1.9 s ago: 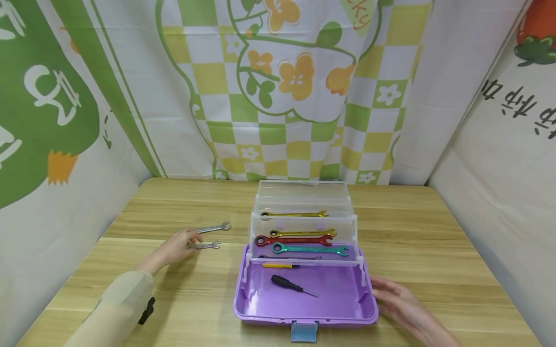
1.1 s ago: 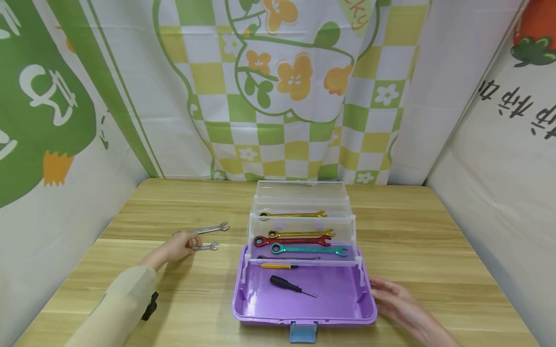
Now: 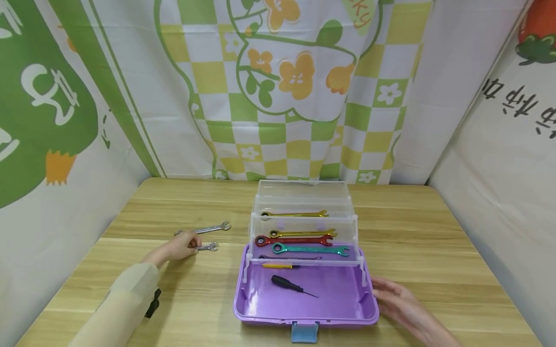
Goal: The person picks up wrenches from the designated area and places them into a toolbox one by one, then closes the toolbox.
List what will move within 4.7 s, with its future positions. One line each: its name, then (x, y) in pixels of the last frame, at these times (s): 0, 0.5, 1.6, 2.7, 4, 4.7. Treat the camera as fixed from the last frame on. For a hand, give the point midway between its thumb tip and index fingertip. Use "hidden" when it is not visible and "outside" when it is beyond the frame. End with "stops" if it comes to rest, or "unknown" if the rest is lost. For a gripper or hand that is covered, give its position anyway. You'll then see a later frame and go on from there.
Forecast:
small silver wrench: (199, 248) (199, 245) (206, 225) (240, 200) (281, 197) (287, 203)
left hand: (194, 248) (194, 248) (199, 226) (232, 201) (272, 196) (280, 202)

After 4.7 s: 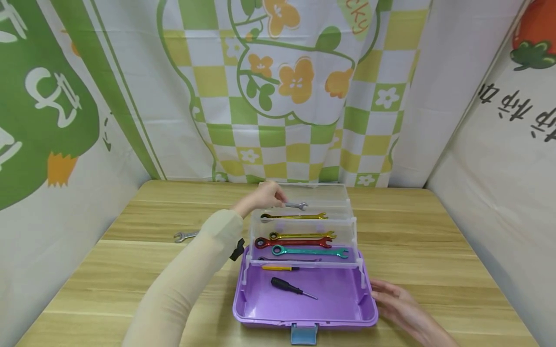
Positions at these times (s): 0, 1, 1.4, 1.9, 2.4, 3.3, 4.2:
left hand: (280, 204) (280, 208) (281, 209) (281, 209) (281, 208) (267, 206) (231, 215)

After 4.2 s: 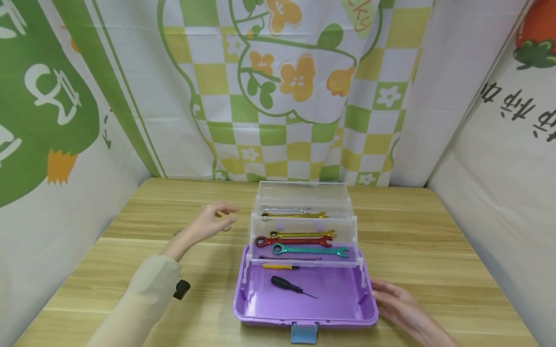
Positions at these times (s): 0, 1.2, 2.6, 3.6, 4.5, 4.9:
large silver wrench: (222, 228) (222, 228) (205, 230) (204, 229) (205, 231) (205, 227)
left hand: (231, 213) (203, 225) (201, 230) stops

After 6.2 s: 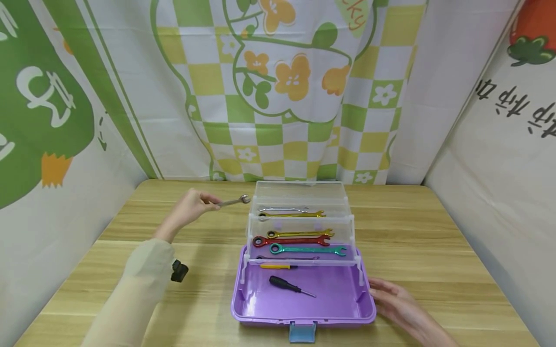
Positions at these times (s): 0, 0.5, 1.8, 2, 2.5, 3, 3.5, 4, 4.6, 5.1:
large silver wrench: (222, 204) (239, 195) (277, 186) (282, 184) (288, 187) (291, 191) stops
left hand: (215, 205) (231, 195) (269, 185) (274, 185) (282, 187) (284, 192) (284, 193) (284, 193) (283, 194) (282, 188)

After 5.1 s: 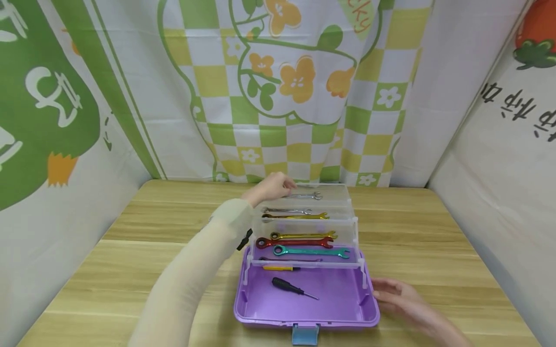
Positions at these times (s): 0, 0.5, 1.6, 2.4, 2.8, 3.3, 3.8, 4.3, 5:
small silver wrench: (288, 210) (288, 210) (288, 210) (288, 210) (288, 210) (288, 210) (288, 210) (287, 219) (286, 237)
large silver wrench: (294, 196) (294, 196) (294, 196) (294, 196) (294, 196) (294, 196) (294, 196) (293, 203) (294, 217)
left hand: (286, 189) (280, 186) (239, 205) (246, 217) (248, 220) (248, 220) (246, 218) (244, 214) (241, 214)
right hand: (362, 285) (366, 266) (353, 228) (344, 223) (342, 224) (342, 224) (343, 222) (347, 218) (351, 217)

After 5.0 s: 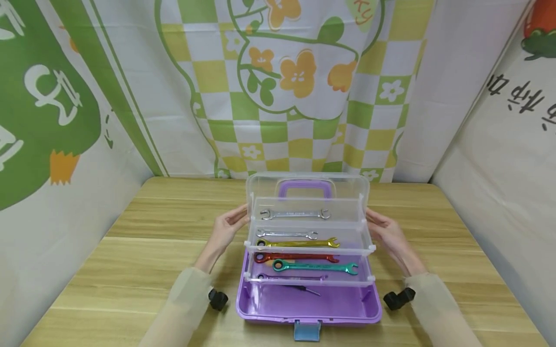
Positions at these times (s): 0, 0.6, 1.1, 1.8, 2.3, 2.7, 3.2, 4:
small silver wrench: (288, 234) (286, 254) (285, 271) hidden hidden hidden hidden hidden
large silver wrench: (295, 214) (295, 232) (294, 248) (295, 255) (295, 260) stops
purple toolbox with clear lid: (308, 254) (309, 258) (310, 269) (310, 275) stops
left hand: (243, 211) (235, 217) (231, 229) (233, 255) (233, 271) (234, 280) (234, 277) (239, 266)
right hand: (353, 214) (368, 220) (371, 233) (370, 258) (370, 277) (369, 287) (369, 287) (349, 274)

